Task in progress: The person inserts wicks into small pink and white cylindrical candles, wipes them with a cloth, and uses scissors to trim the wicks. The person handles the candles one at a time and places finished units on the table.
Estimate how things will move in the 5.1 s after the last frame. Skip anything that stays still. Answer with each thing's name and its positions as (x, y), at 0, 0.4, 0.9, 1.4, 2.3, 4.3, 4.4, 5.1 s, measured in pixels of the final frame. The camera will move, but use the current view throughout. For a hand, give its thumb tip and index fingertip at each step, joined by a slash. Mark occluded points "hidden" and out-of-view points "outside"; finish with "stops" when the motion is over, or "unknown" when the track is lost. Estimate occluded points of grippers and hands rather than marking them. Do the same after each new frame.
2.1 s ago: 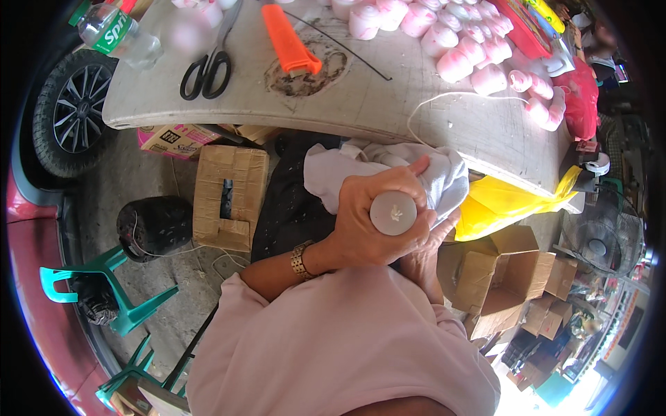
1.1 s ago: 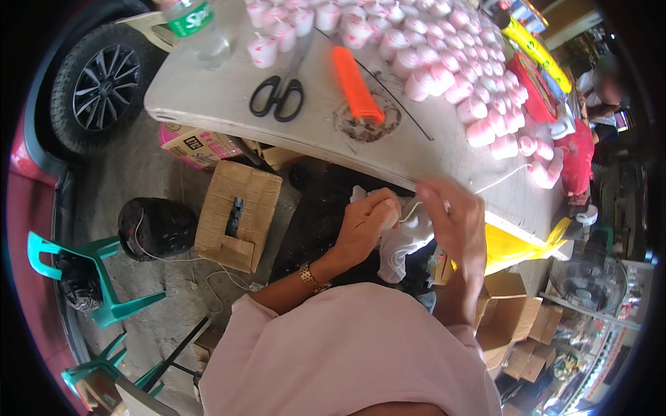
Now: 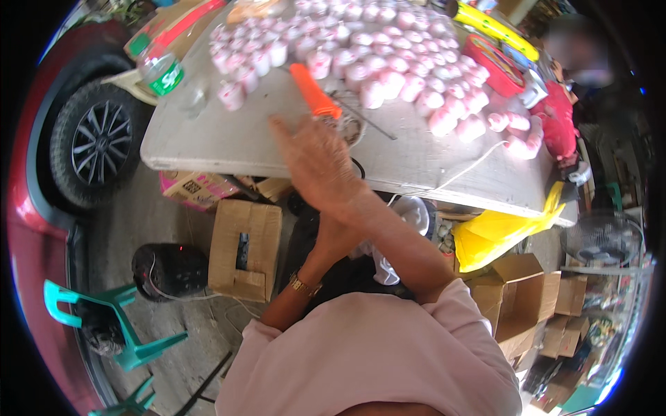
black-handled scissors: (390, 150) (455, 174) (539, 245) (535, 239) (459, 220) (372, 246) (378, 240) (407, 139)
white wick string: (453, 180) (457, 178) (463, 174) (456, 173) (440, 181) (415, 195) (414, 191) (441, 193)
small pink and white candle: (373, 216) (374, 214) (406, 215) (404, 215) (377, 225) (307, 236) (303, 230) (267, 137)
left hand: (376, 216)/(363, 186) (397, 218)/(386, 208) (422, 213)/(413, 206) (423, 216)/(411, 204) (389, 227)/(378, 212) (308, 210)/(351, 184) (306, 206)/(347, 180) (331, 214)/(348, 209)
right hand: (298, 155)/(285, 120) (455, 167)/(435, 159) (546, 232)/(517, 220) (544, 230)/(513, 228) (466, 214)/(443, 218) (381, 276)/(367, 246) (385, 272)/(371, 243) (393, 196)/(378, 172)

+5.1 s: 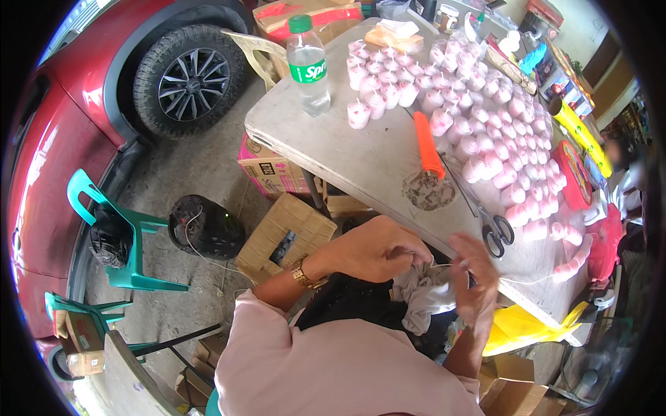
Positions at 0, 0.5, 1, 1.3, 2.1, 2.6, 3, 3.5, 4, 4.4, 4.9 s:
small pink and white candle: (380, 168) (380, 112) hidden hidden hidden hidden hidden hidden hidden hidden hidden
small pink and white candle: (440, 123) (440, 123) (440, 123) (440, 123) (440, 123) (444, 126) (449, 99) hidden hidden hidden hidden
small pink and white candle: hidden hidden hidden hidden hidden hidden hidden hidden (471, 97) (470, 96) (484, 109)
left hand: (405, 258)/(420, 259) (393, 156)/(420, 143) (380, 106)/(383, 105) (385, 107)/(392, 104) (429, 129)/(432, 101) (433, 133)/(446, 111) (425, 118)/(442, 108) (436, 108)/(466, 104) (432, 104)/(448, 92) (453, 95)/(460, 89) (473, 115)/(485, 97)
right hand: (456, 264)/(455, 239) (437, 272)/(434, 264) (433, 281)/(430, 273) (430, 285)/(426, 276) (450, 307)/(449, 302) (443, 302)/(441, 296) (448, 303)/(446, 298) (441, 304)/(441, 297) (447, 303)/(446, 298) (451, 301)/(449, 298) (451, 302)/(452, 296)

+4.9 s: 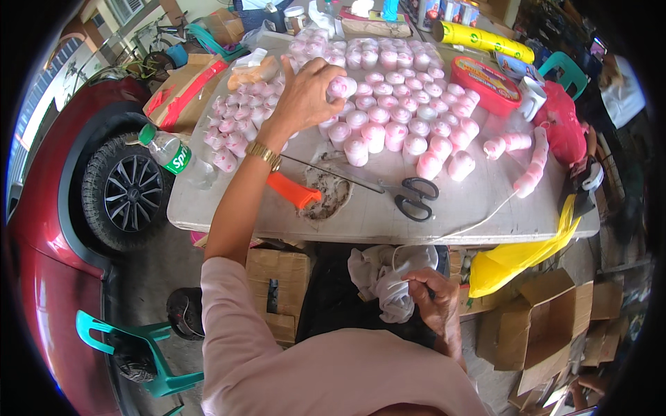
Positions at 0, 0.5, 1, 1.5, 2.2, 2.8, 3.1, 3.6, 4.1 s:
white wick string: (439, 238) (458, 224) (479, 224) (467, 229) (480, 228) (450, 216) (441, 217) (446, 215) (437, 218)
small pink and white candle: (341, 88) (381, 145) (357, 151) stops
left hand: (338, 100)/(340, 76) (373, 156)/(389, 130) (444, 257)/(463, 240) (446, 273)/(459, 262) (414, 265)/(421, 264) (418, 277)/(424, 275) (421, 269)/(424, 264) (425, 260)/(424, 251) (422, 266)/(424, 258)
right hand: (408, 282)/(406, 277) (458, 279)/(455, 274) (450, 270)/(453, 261) (440, 266)/(445, 262) (419, 277)/(428, 273) (432, 277)/(431, 283) (428, 272)/(439, 265) (430, 266)/(447, 272) (432, 266)/(451, 277)

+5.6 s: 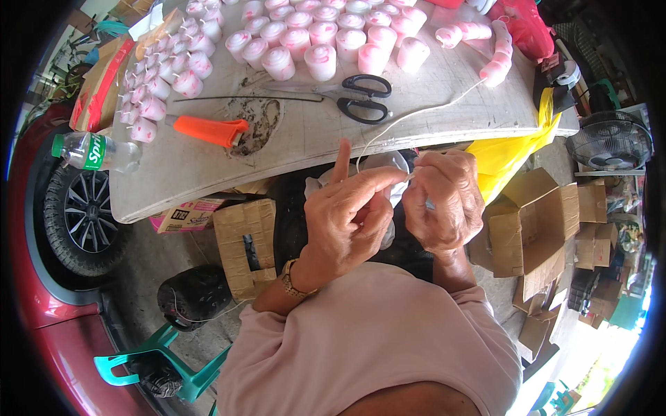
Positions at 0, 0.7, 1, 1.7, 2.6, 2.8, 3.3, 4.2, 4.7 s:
white cloth: (380, 187) (380, 187) (380, 187) (380, 187) (394, 218) (381, 221) (397, 211) (364, 201) (366, 198)
white wick string: (395, 121) (391, 117) (398, 115) (496, 126) (371, 141) (379, 136) (390, 127) (403, 112) (393, 116)
small pink and white candle: (493, 73) (493, 73) (493, 73) (502, 60) (261, 211) (282, 203) (345, 245) (319, 212) (331, 217)
left hand: (383, 185)/(395, 181) (380, 182)/(384, 182) (373, 183)/(377, 179) (488, 86)/(500, 69) (269, 198)/(287, 186) (292, 186)/(310, 182) (353, 215)/(358, 226) (363, 222)/(342, 196) (371, 224)/(357, 213)
right hand: (412, 174)/(419, 165) (405, 180)/(409, 173) (409, 181)/(412, 174) (489, 171)/(486, 167) (484, 207)/(472, 183) (402, 204)/(406, 179) (358, 219)/(358, 190) (331, 207)/(323, 180) (342, 212)/(339, 186)

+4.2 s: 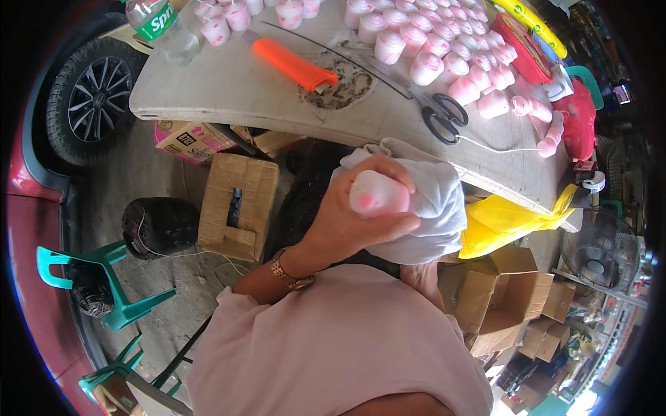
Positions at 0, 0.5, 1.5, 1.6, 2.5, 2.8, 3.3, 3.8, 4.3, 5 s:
black-handled scissors: (425, 101) (425, 101) (425, 101) (425, 101) (425, 101) (422, 100) (435, 104) (488, 113) (571, 228) (486, 184)
white cloth: (425, 203) (429, 205) (440, 203) (441, 202) (403, 206) (391, 205) stops
thin metal rod: (341, 55) (341, 55) (341, 55) (341, 55) (341, 55) (341, 55) (311, 93) (320, 65) stops
white wick string: (484, 147) (473, 146) (488, 157) (483, 152) (483, 155) (434, 169) (436, 173) (432, 172) (480, 162) (473, 164)
small pink and white candle: (377, 194) (380, 203) (379, 193) (384, 196) (359, 175) (364, 177) (379, 177) (378, 91) (408, 169) (397, 182)
left hand: (412, 221)/(405, 190) (414, 226)/(407, 211) (407, 199)/(403, 193) (412, 199)/(404, 190) (363, 169)/(377, 167) (387, 198)/(385, 158) (397, 190)/(390, 168) (407, 104)/(399, 95) (426, 177)/(416, 163) (398, 201)/(402, 175)
right hand: (374, 196)/(381, 168) (382, 205)/(391, 180) (397, 209)/(407, 188) (405, 201)/(416, 182) (465, 213)/(463, 195) (435, 118)/(430, 92) (438, 109)/(440, 96) (477, 106)/(480, 100) (588, 235)/(576, 198) (484, 181)/(463, 182)

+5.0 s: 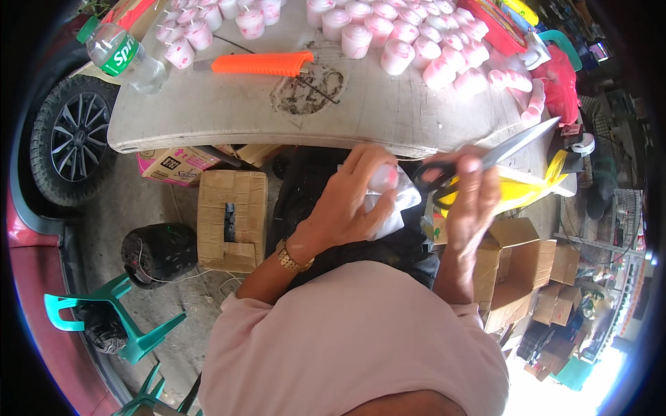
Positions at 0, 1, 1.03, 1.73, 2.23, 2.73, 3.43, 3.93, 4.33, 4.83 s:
black-handled scissors: (473, 166) (388, 249) (386, 248) (369, 217) (370, 215) (416, 158) (407, 97) stops
white wick string: (458, 147) (425, 164) (426, 166) (429, 166) (435, 164) (491, 150) (481, 152) (496, 163) stops
small pink and white candle: (383, 177) (308, 205) (310, 205) (324, 202) (328, 198) (327, 201) (345, 201) (370, 125) outside hidden
left hand: (388, 195)/(388, 168) (301, 189)/(331, 186) (301, 188)/(333, 182) (312, 175)/(360, 160) (316, 172)/(364, 159) (323, 186)/(354, 174) (348, 179)/(379, 177) (376, 126)/(396, 94) outside outside
right hand: (471, 163)/(450, 166) (393, 264)/(383, 234) (392, 267)/(382, 235) (369, 261)/(367, 216) (366, 254)/(366, 212) (418, 201)/(420, 155) (385, 178)/(388, 155) (425, 204)/(425, 198) (427, 207)/(428, 203) (416, 207)/(416, 203)

